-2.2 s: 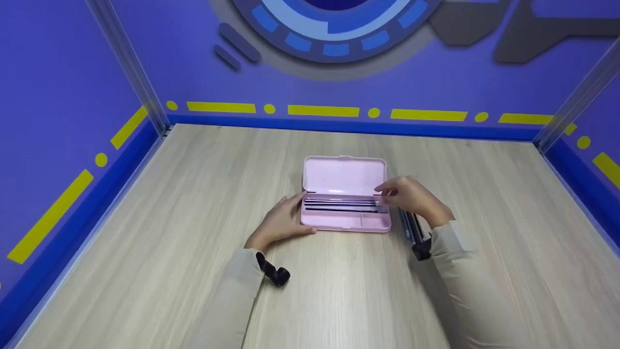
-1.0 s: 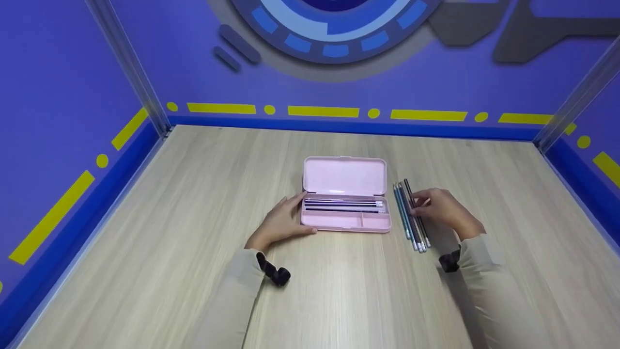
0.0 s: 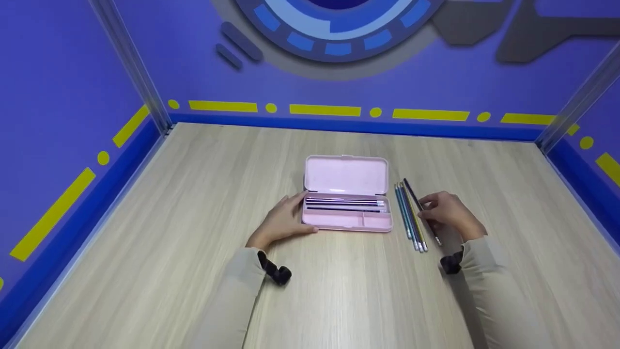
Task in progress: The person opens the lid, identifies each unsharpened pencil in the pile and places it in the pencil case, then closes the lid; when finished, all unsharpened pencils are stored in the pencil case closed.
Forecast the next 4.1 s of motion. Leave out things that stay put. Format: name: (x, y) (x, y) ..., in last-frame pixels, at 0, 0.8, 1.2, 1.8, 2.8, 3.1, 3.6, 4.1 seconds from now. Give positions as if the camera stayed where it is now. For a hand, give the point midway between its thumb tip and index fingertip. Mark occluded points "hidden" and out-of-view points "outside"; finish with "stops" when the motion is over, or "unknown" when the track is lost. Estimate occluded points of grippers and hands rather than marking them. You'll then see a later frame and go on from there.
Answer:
dark unsharpened pencil: (422, 210) (419, 199) (410, 187) (387, 176) (347, 199) stops
right hand: (422, 213) (420, 202) (414, 191) (392, 183) (362, 195) (364, 198) (381, 198) (400, 198)

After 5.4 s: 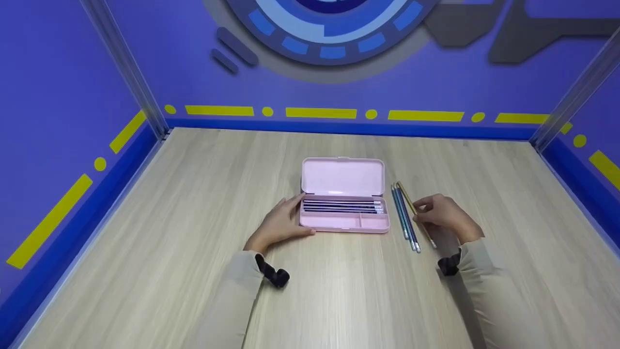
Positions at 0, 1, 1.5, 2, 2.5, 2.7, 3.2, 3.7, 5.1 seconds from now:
yellow unsharpened pencil: (417, 213) (415, 201) (404, 185) (388, 176) (370, 179) (363, 181) (350, 192) (345, 198) (342, 208)
right hand: (417, 216) (419, 203) (409, 188) (394, 183) (378, 185) (371, 188) (357, 196) (352, 203) (378, 170)

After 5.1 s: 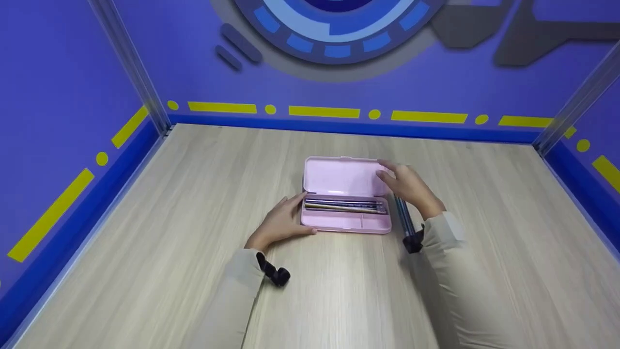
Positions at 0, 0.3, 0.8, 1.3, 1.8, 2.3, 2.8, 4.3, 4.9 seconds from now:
pink pencil case: (346, 197) (346, 197) (345, 197) (346, 196) (346, 198) (347, 204) (345, 210) stops
right hand: (380, 171) (386, 169) (386, 171) (390, 169) (391, 170) (389, 185) (380, 210) (372, 231) (369, 232)

